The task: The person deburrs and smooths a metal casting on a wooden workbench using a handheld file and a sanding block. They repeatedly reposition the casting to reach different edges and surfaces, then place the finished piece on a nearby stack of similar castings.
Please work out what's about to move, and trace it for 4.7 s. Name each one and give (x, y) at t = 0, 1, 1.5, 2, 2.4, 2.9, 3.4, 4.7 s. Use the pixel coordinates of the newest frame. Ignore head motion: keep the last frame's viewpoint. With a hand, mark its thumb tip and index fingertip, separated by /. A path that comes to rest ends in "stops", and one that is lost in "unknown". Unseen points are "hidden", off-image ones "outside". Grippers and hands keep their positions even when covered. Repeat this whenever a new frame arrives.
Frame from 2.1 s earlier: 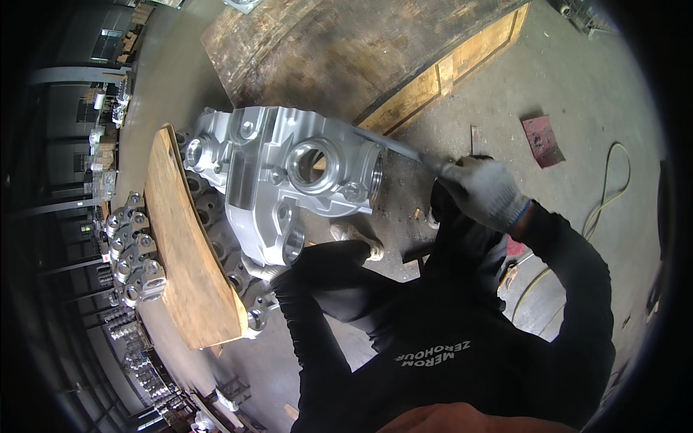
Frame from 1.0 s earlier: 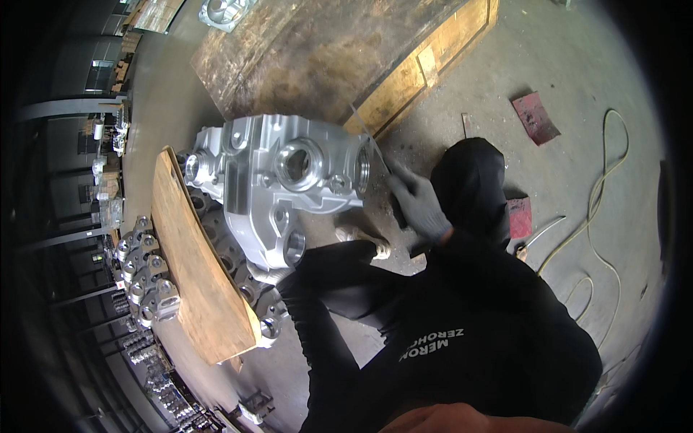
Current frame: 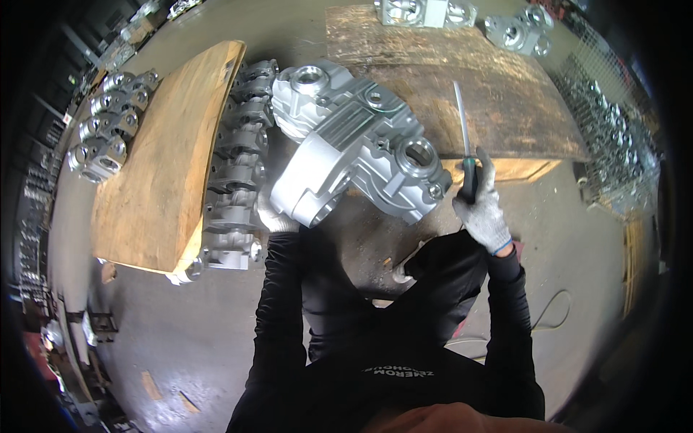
green-handled metal file: (466, 143) (313, 53) (291, 71) (287, 69) (272, 73) (273, 77) (270, 82) (297, 45)
left hand: (263, 186)/(275, 176) (295, 199)/(298, 200) (299, 200)/(300, 196) (288, 195)/(295, 205) (287, 192)/(295, 201) (292, 193)/(301, 193) (297, 193)/(301, 193) (306, 203)/(297, 197)
right hand: (463, 193)/(485, 148) (325, 42)/(319, 41) (293, 52)/(309, 49) (288, 62)/(298, 60) (284, 72)/(290, 71) (285, 77)/(289, 75) (283, 82)/(288, 81) (308, 42)/(313, 42)

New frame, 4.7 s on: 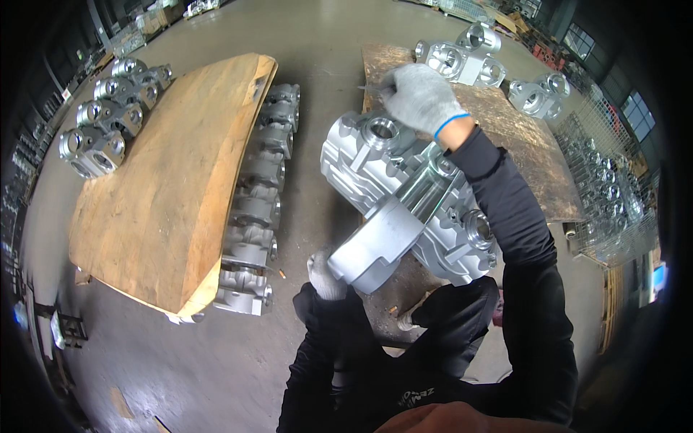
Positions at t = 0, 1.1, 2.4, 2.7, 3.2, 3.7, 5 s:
green-handled metal file: (375, 89) (394, 102) (417, 128) (426, 133) (442, 142) (462, 157) (485, 191)
left hand: (341, 256)/(332, 248) (334, 256)/(333, 252) (320, 244)/(334, 245) (320, 245)/(336, 243) (321, 247)/(334, 242) (314, 243)/(332, 234) (309, 243)/(323, 232)
right hand: (390, 91)/(390, 90) (398, 106)/(403, 106) (429, 129)/(434, 131) (438, 132)/(444, 129) (452, 150)/(452, 149) (475, 156)/(471, 154) (492, 198)/(490, 195)

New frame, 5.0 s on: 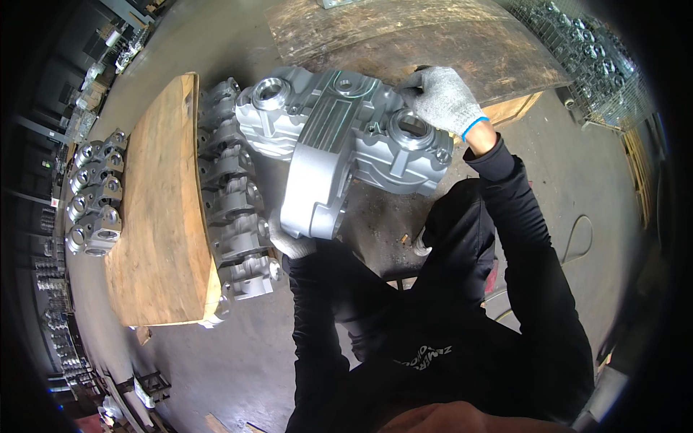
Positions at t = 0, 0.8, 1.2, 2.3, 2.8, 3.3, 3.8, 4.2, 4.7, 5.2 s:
silver metal casting: (334, 135) (324, 142) (320, 141) (322, 138) (364, 70) (363, 67) (365, 61) (383, 88) (390, 94) (372, 72)
green-handled metal file: (401, 89) (431, 111) (431, 118) (467, 126) (475, 98) (474, 75) (481, 41) (506, 63) (513, 47) (461, 17)
left hand: (273, 213)/(284, 197) (267, 215)/(280, 203) (262, 220)/(274, 204) (248, 216)/(259, 194) (247, 42)/(258, 42) (217, 30)/(231, 47) (261, 94)/(268, 92) (273, 129)/(279, 121) (258, 113)/(274, 119) (254, 67)/(257, 96)
right hand: (410, 92)/(412, 91) (436, 113)/(432, 110) (440, 115)/(434, 114) (484, 131)/(477, 126) (457, 131)/(461, 120) (443, 98)/(455, 96) (459, 54)/(466, 55) (484, 80)/(483, 83) (492, 65)/(491, 71) (449, 35)/(455, 42)

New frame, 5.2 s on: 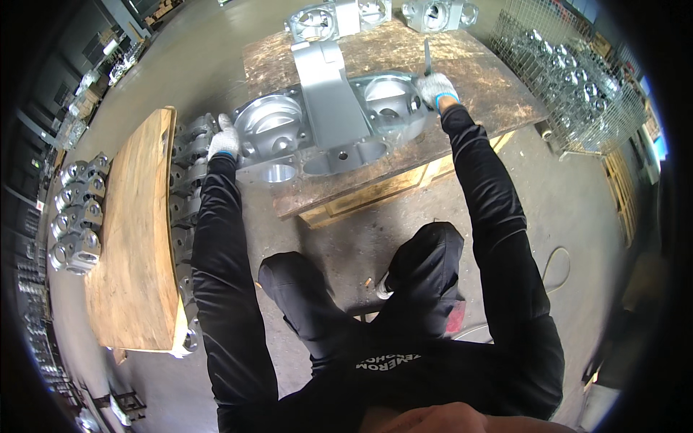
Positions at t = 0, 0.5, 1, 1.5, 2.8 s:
silver metal casting: (334, 121) (331, 119) (343, 136) (346, 137) (347, 125)
green-handled metal file: (428, 60) (412, 56) (428, 74) (445, 112) (421, 91)
left hand: (222, 114)/(226, 141) (288, 151)/(272, 159) (306, 173)/(281, 169) (313, 168)/(285, 169) (297, 139)/(280, 120)
right hand: (414, 80)/(421, 86) (403, 78)/(406, 79) (426, 92)/(434, 96) (456, 122)/(470, 127) (442, 118)/(436, 113)

